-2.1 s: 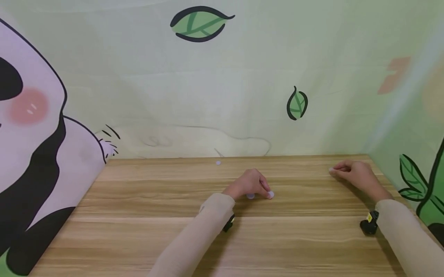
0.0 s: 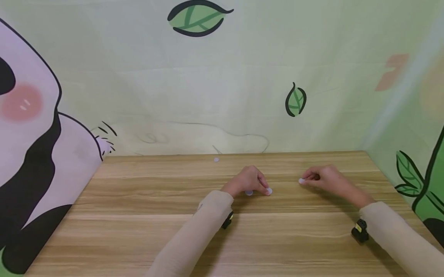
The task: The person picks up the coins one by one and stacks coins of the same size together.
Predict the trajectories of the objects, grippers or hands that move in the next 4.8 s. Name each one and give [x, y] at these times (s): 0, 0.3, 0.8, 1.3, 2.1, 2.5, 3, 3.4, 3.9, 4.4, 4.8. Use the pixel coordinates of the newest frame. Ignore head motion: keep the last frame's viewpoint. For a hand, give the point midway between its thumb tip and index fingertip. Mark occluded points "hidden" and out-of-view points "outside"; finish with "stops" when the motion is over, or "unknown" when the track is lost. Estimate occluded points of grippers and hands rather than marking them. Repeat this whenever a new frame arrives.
small silver coin: [301, 181] [295, 185] [288, 190] stops
left hand: [262, 188] [263, 187] [263, 187] [263, 188] [263, 187] [246, 170] [215, 156] stops
right hand: [293, 178] [287, 182] [281, 187] stops

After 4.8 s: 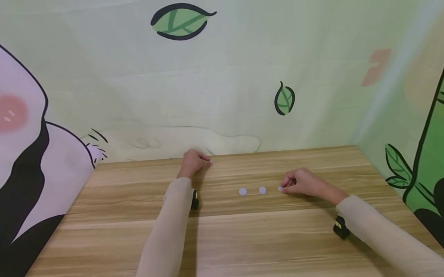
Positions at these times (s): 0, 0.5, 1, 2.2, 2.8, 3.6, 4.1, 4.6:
small silver coin: [211, 162] [209, 161] [218, 160] [235, 168] [242, 171] [252, 175] stops
left hand: [209, 161] [208, 159] [215, 158] [233, 166] [238, 168] [248, 173] [252, 174] [251, 174]

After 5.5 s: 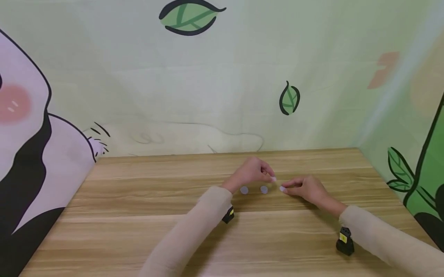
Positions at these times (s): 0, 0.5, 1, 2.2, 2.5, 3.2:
small silver coin: [273, 179] [280, 185] [282, 188] stops
left hand: [268, 176] [273, 182] [275, 185] stops

